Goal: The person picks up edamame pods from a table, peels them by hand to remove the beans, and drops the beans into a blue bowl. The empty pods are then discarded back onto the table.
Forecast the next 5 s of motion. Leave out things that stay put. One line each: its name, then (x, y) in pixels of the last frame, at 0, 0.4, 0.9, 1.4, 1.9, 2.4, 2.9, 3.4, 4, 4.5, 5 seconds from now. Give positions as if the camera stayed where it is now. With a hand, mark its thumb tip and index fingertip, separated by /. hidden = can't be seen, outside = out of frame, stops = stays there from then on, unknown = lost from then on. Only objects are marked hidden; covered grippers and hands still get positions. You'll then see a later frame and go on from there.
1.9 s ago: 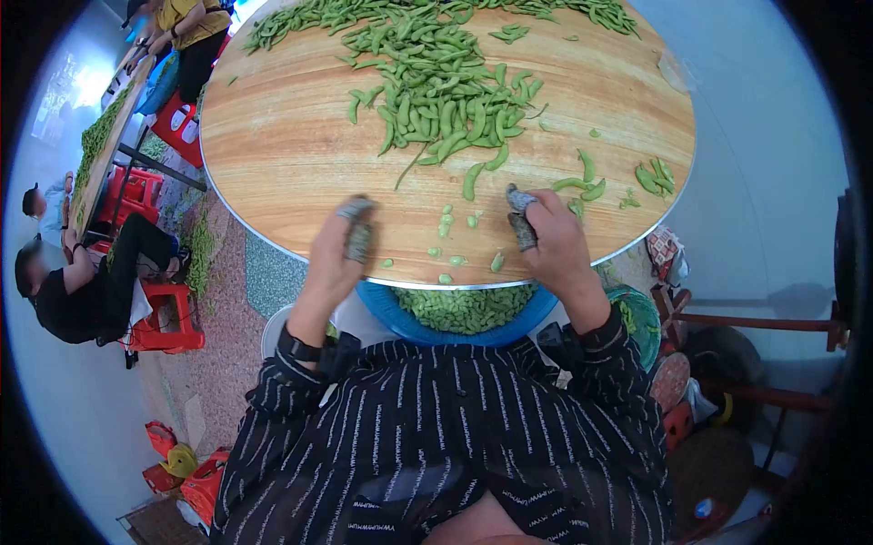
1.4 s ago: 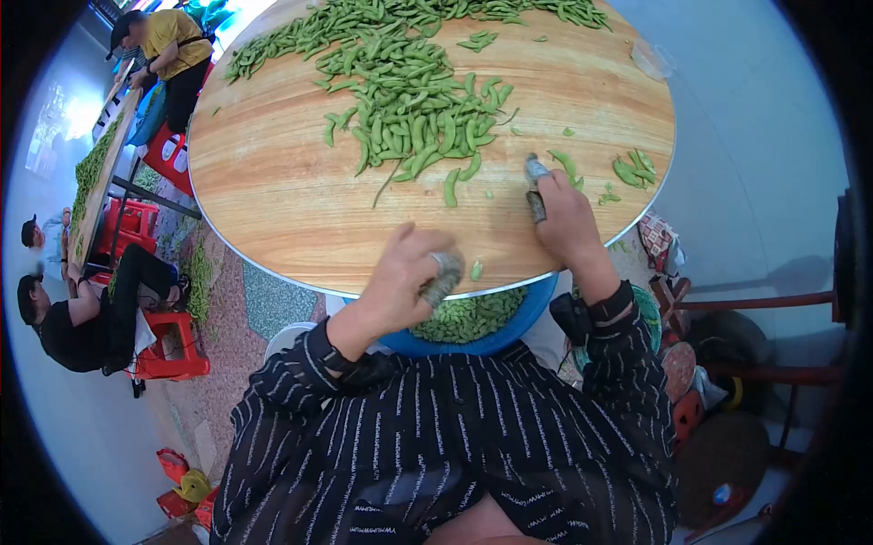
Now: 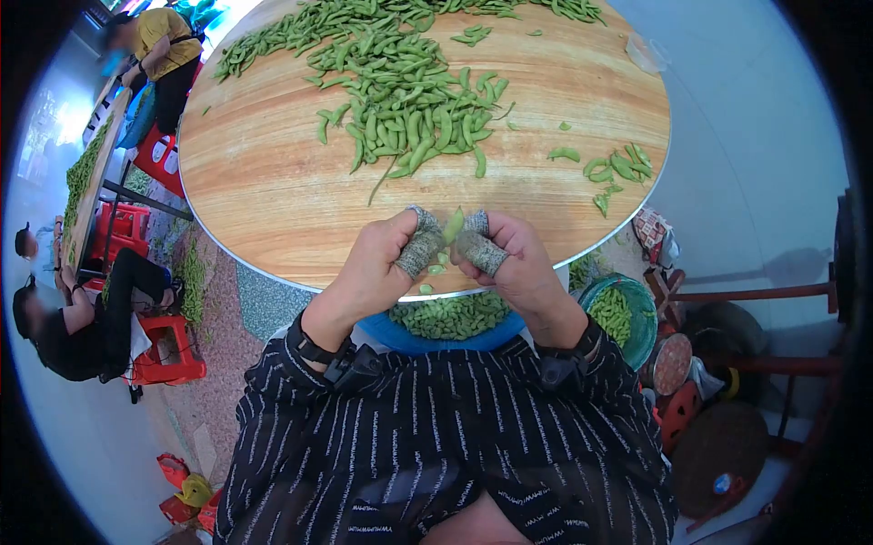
green edamame pod: (453, 226) (454, 228) (446, 223) (459, 226) (444, 225) (448, 217) (445, 224) (449, 230) (443, 223) (446, 222) (470, 214)
left hand: (437, 245)/(431, 242) (434, 253)/(436, 231) (417, 205)/(446, 251) (443, 262)/(439, 234) (433, 218)/(442, 243) (445, 222)/(447, 225) (438, 221)/(440, 211) (447, 241)/(440, 229) (438, 232)/(436, 217) (436, 239)/(439, 216) (431, 240)/(435, 228)
right hand: (461, 245)/(454, 243) (467, 242)/(459, 236) (467, 238)/(460, 225) (470, 246)/(460, 236) (454, 246)/(449, 238) (459, 244)/(458, 241) (461, 238)/(457, 231) (463, 238)/(459, 231) (462, 238)/(453, 231) (465, 234)/(460, 228) (495, 217)/(488, 212)

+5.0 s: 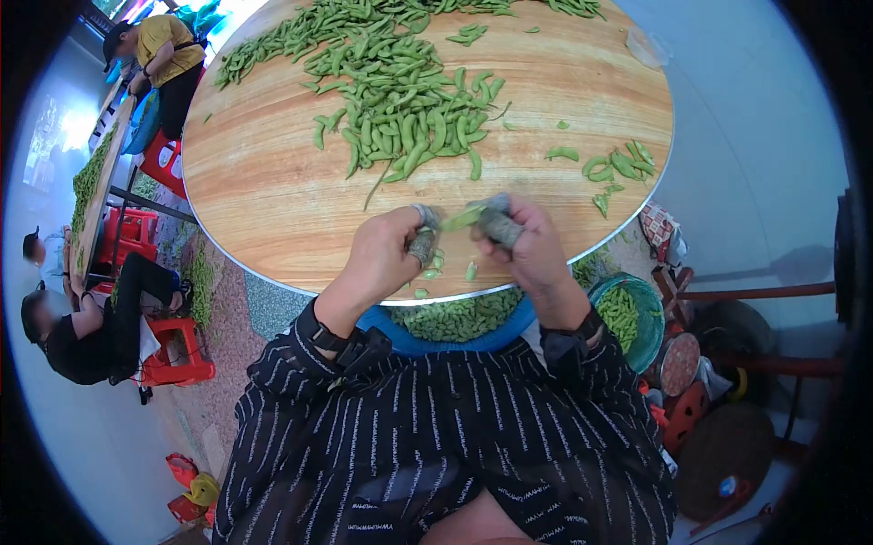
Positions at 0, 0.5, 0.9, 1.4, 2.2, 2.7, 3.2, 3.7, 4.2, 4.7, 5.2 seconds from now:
green edamame pod: (464, 218) (554, 163) stops
green edamame pod: (476, 163) (483, 161) (478, 215) (470, 219) (463, 228) (461, 221) (436, 227) (430, 206) (451, 231) (440, 236) (443, 235)
left hand: (424, 245)/(428, 232) (478, 170)/(462, 159) (453, 239)/(455, 217) (447, 256)/(449, 230) (436, 262)/(433, 246) (449, 238)/(446, 242) (434, 247)/(444, 244) (430, 235)/(433, 216) (434, 261)/(438, 229) (445, 258)/(442, 244) (432, 246)/(428, 248)
right hand: (487, 221)/(480, 216) (551, 211)/(545, 195) (487, 235)/(476, 230) (475, 241)/(469, 243) (463, 254)/(461, 252) (460, 248)/(459, 245) (461, 254)/(458, 244) (460, 249)/(456, 241) (462, 245)/(461, 249) (455, 250)/(450, 244) (459, 249)/(451, 243)

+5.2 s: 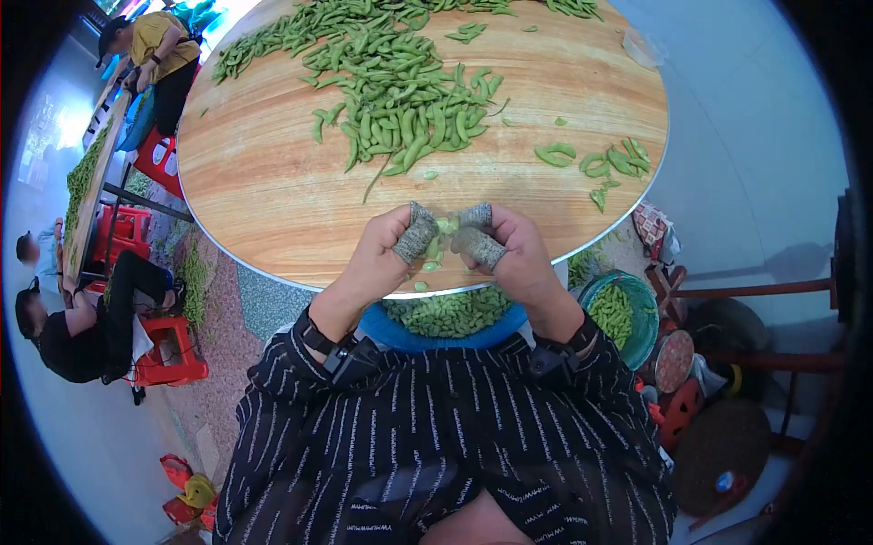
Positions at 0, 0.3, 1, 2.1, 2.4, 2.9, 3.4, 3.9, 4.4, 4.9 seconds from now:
green edamame pod: (445, 226) (450, 232) (443, 225) (561, 196) hidden hidden hidden hidden hidden hidden
green edamame pod: hidden hidden hidden hidden hidden hidden (432, 158) (440, 208) (445, 216) (444, 228)
bunch of empty pods: (617, 161) (617, 161) (617, 161) (617, 161) (625, 159) (661, 167) hidden hidden hidden hidden
left hand: (434, 237)/(430, 239) (437, 247)/(435, 242) (437, 239)/(439, 219) (413, 220)/(418, 191) (451, 221)/(451, 185) (445, 302)/(465, 274) (410, 164)/(422, 147) (436, 234)/(425, 209) (420, 248)/(418, 229) (430, 254)/(426, 239)
right hand: (461, 239)/(453, 233) (461, 243)/(453, 237) (456, 242)/(452, 233) (584, 187)/(582, 164) (541, 169)/(529, 150) (664, 199)/(661, 182) (598, 223)/(594, 206) (462, 212)/(449, 202) (458, 235)/(443, 223) (450, 241)/(442, 233)

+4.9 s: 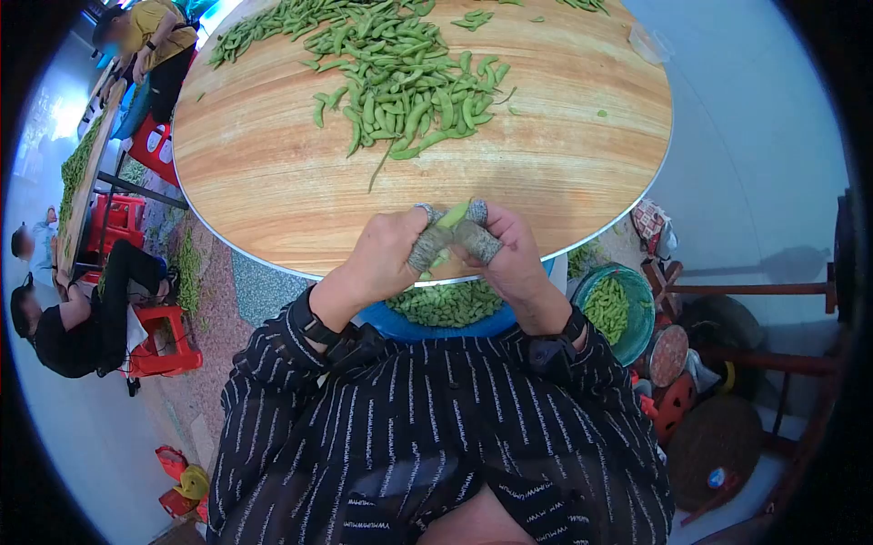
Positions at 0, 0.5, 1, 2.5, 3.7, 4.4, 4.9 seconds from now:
green edamame pod: (452, 217) (453, 218) (453, 220) (469, 224) hidden hidden hidden
short edamame pod: hidden hidden hidden hidden (466, 204) (489, 229) (541, 230)
left hand: (437, 243)/(433, 227) (457, 228)/(457, 223) (441, 251)/(439, 238) (449, 238)/(456, 226) (448, 202)/(448, 194) (471, 230)/(470, 225) (438, 143)/(429, 134)
right hand: (458, 230)/(449, 221) (464, 236)/(459, 230) (465, 242)/(455, 224) (495, 214)/(485, 206) (479, 225)/(472, 206) (502, 234)/(488, 209) (575, 221)/(574, 200)

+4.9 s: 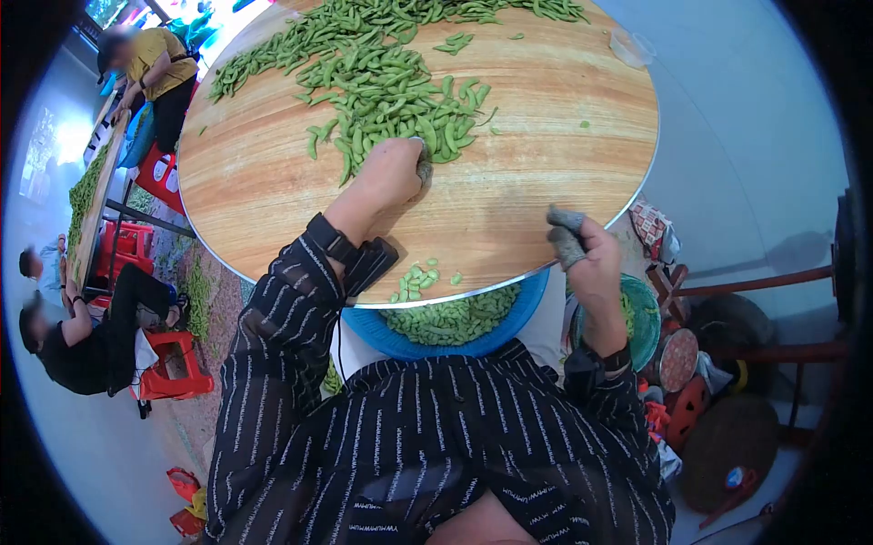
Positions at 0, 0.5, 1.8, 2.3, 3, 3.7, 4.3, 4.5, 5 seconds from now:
short edamame pod: (521, 245) (566, 243) stops
green edamame pod: (423, 166) (451, 229) (450, 241) (445, 240) (435, 255) (427, 247) (548, 222) stops
left hand: (422, 168)/(414, 161) (439, 232)/(443, 211) (448, 273)/(442, 257) (441, 246)/(435, 243) (434, 255)/(433, 249) (426, 252)/(436, 244) (400, 142)/(392, 136) (398, 149)/(398, 141) (379, 173)/(376, 159)
right hand: (555, 234)/(554, 213) (465, 239)/(456, 227) (454, 261)/(446, 250) (453, 263)/(443, 250) (444, 268)/(439, 263) (446, 258)/(441, 243) (603, 234)/(598, 216) (543, 234)/(537, 217) (441, 220)/(433, 205)

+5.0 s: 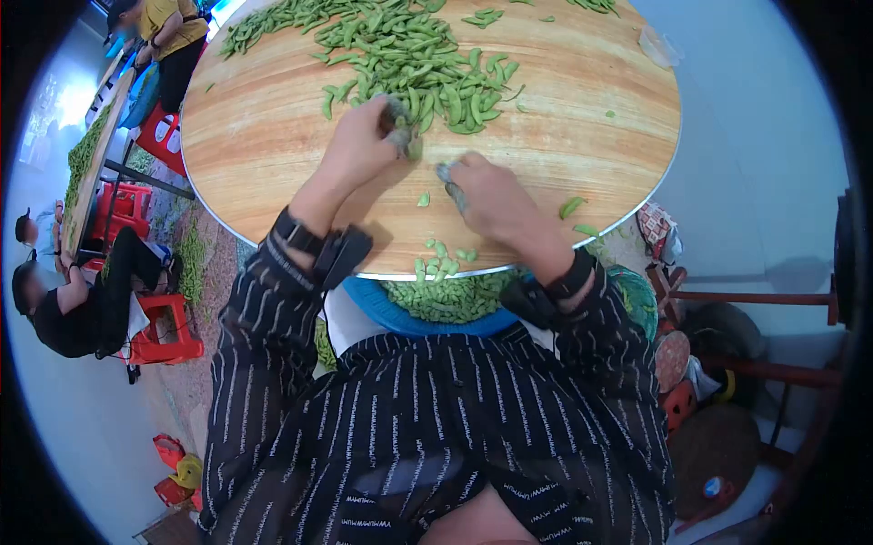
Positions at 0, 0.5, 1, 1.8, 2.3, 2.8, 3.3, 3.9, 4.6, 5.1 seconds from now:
green edamame pod: (413, 144) (453, 205) (471, 214) (477, 212) (463, 217) (461, 218) (499, 192) (589, 214) stops
small edamame pod: (413, 152) (413, 152) (413, 152) (413, 152) (413, 152) (413, 152) (413, 152) (434, 162) (465, 210) (464, 218)
left hand: (400, 140)/(398, 125) (444, 222)/(446, 198) (461, 244)/(450, 226) (459, 230)/(460, 226) (476, 216)/(468, 211) (455, 213)/(464, 204) (457, 258)/(465, 243) (435, 171)/(425, 169) (457, 222)/(457, 211) (465, 243)/(467, 206)
right hand: (462, 194)/(454, 179) (470, 215)/(462, 187) (497, 231)/(483, 227) (477, 235)/(469, 221) (472, 236)/(468, 222) (476, 234)/(468, 221) (523, 215)/(519, 199) (524, 215)/(516, 198) (474, 228)/(462, 212) (472, 236)/(464, 224)

